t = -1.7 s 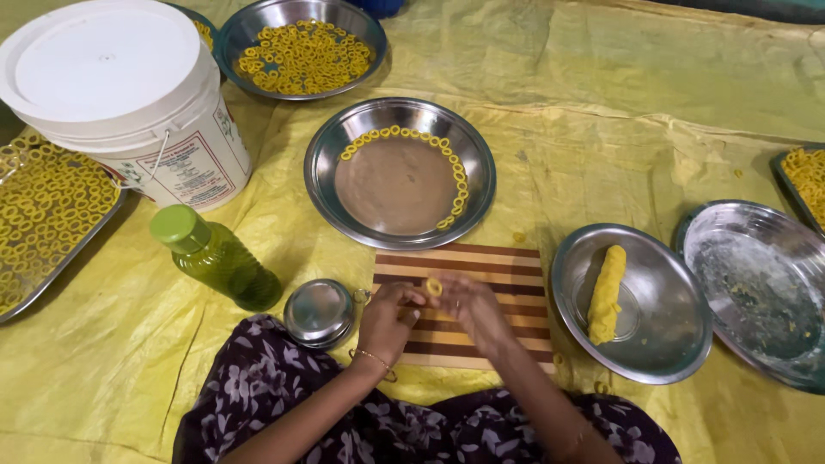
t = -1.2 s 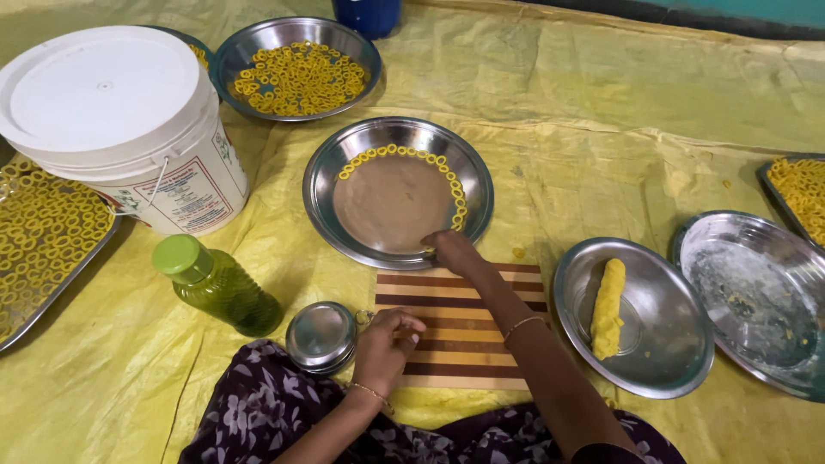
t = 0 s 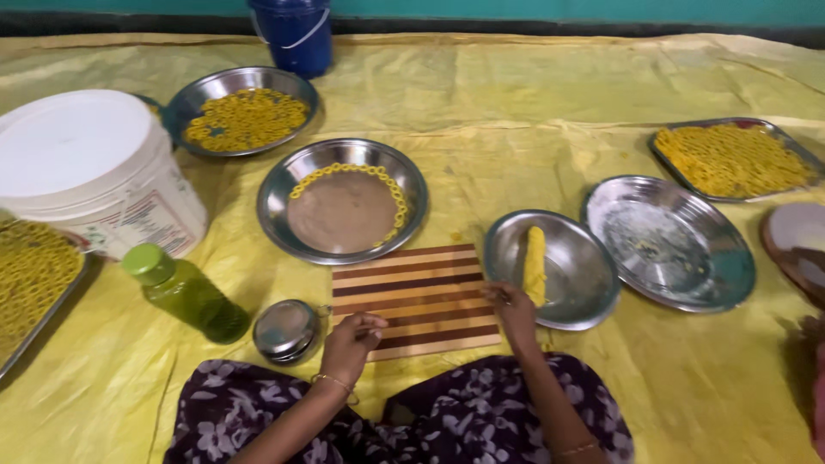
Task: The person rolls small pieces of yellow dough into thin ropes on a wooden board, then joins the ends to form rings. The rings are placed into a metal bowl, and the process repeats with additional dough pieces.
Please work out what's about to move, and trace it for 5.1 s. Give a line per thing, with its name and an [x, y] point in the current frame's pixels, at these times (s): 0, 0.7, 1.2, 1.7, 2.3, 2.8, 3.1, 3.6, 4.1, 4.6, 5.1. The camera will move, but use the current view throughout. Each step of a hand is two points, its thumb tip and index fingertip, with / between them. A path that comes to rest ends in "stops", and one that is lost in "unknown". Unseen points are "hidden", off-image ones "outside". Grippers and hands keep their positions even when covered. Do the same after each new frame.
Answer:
small piece of yellow dough: hidden hidden hidden hidden hidden hidden hidden [547, 382] [507, 370] [358, 338] [379, 348]
left hand: [380, 332]/[382, 323] [391, 333]/[395, 328] [390, 334]/[396, 330] [386, 332]/[392, 328] [387, 333]/[392, 329] [385, 333]/[391, 329] [382, 332]/[388, 328] [376, 334]/[383, 330] [377, 331]/[383, 327] [347, 287]/[389, 287] [361, 290]/[407, 287]
right hand: [494, 299]/[486, 286] [524, 309]/[546, 311] [539, 305]/[556, 303] [547, 293]/[559, 285] [547, 290]/[553, 294] [554, 297]/[548, 292] [549, 289]/[549, 278] [548, 364]/[539, 355] [505, 373]/[498, 359] [366, 346]/[361, 331] [409, 282]/[415, 257]

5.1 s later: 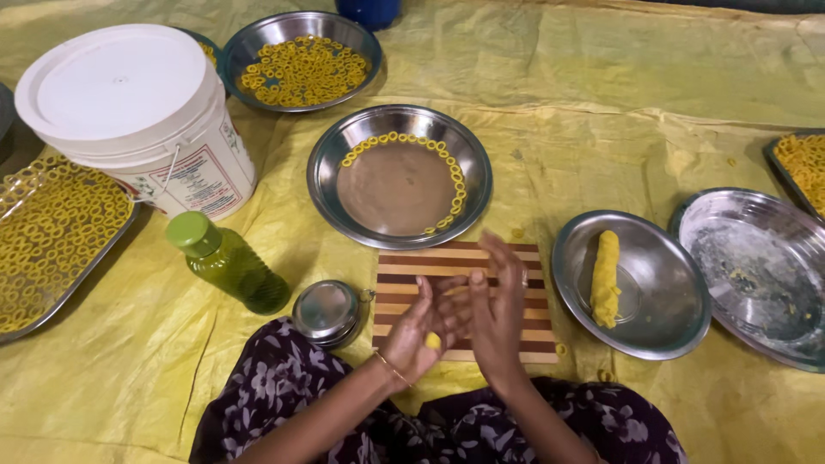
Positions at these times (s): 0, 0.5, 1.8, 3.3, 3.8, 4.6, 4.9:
left hand: [419, 278]/[465, 279] [430, 285]/[457, 277] [435, 287]/[482, 282] [432, 291]/[472, 283] [419, 287]/[468, 297] [428, 288]/[471, 285] [419, 283]/[466, 303]
right hand: [472, 277]/[479, 250] [483, 277]/[503, 236] [481, 294]/[487, 249] [433, 289]/[445, 260] [467, 271]/[474, 243] [455, 278]/[476, 250] [466, 274]/[468, 246]

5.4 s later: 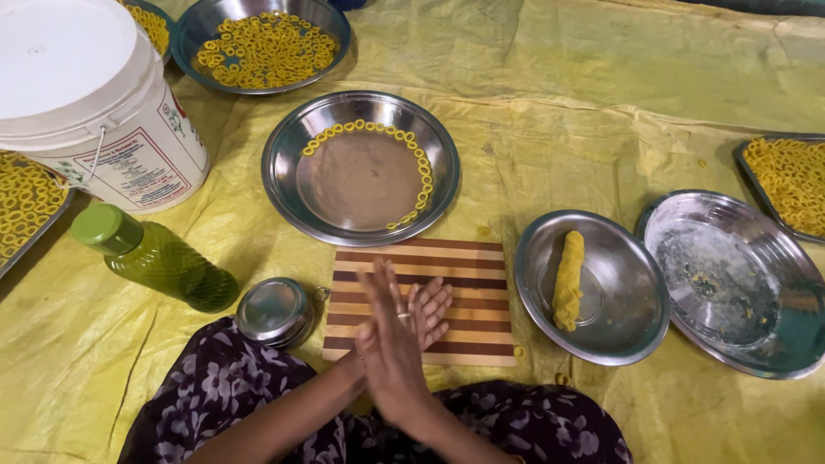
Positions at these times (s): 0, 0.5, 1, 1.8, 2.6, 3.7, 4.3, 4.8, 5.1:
small piece of yellow dough: hidden hidden [410, 354] hidden hidden [431, 323] hidden hidden hidden
left hand: [396, 278]/[440, 275] [385, 278]/[442, 280] [379, 279]/[453, 292] [401, 283]/[429, 268] [393, 286]/[419, 263] [392, 285]/[431, 282] [396, 281]/[422, 266] [398, 279]/[422, 267] [391, 277]/[437, 271]
right hand: [398, 303]/[396, 253] [414, 271]/[434, 236] [440, 284]/[444, 242] [396, 292]/[412, 249] [408, 293]/[420, 249] [440, 265]/[448, 229] [404, 299]/[422, 258] [408, 292]/[418, 250] [416, 271]/[440, 247]

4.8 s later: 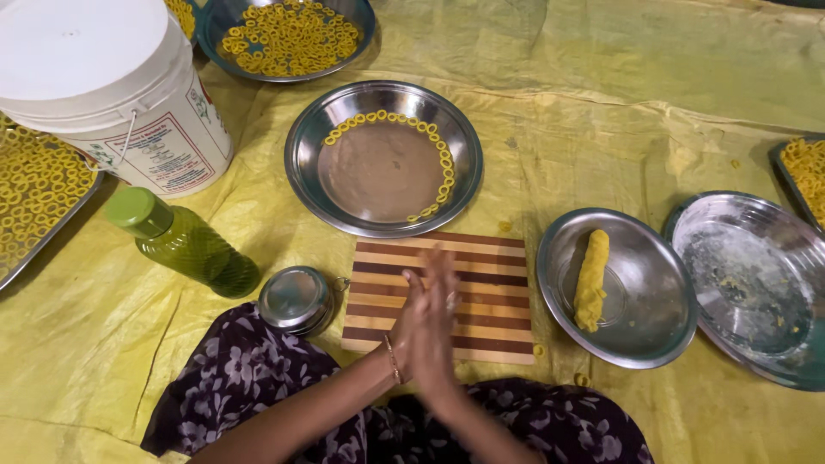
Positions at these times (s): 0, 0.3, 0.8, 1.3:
left hand: [417, 277]/[440, 265] [410, 275]/[455, 270] [370, 247]/[435, 230] [405, 257]/[424, 251]
right hand: [428, 291]/[438, 249] [436, 270]/[459, 246] [474, 253]/[456, 250] [456, 274]/[452, 268]

